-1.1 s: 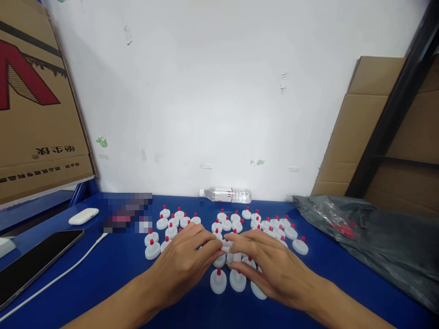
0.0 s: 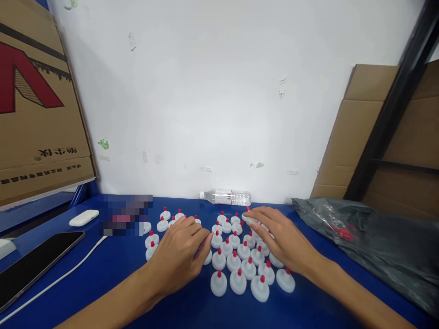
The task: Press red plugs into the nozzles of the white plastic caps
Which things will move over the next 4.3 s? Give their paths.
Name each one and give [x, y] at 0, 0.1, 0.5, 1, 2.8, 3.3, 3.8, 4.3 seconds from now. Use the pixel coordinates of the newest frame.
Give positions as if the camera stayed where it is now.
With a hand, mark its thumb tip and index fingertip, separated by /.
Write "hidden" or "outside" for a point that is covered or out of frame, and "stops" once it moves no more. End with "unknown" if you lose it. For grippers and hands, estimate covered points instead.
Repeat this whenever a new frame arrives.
right hand: [252, 225]/[243, 219] [253, 224]/[242, 218] [250, 231]/[238, 219] [247, 245]/[230, 241] [268, 205]/[251, 206] [262, 209]/[245, 209] [255, 214]/[239, 213] [263, 217]/[257, 211]

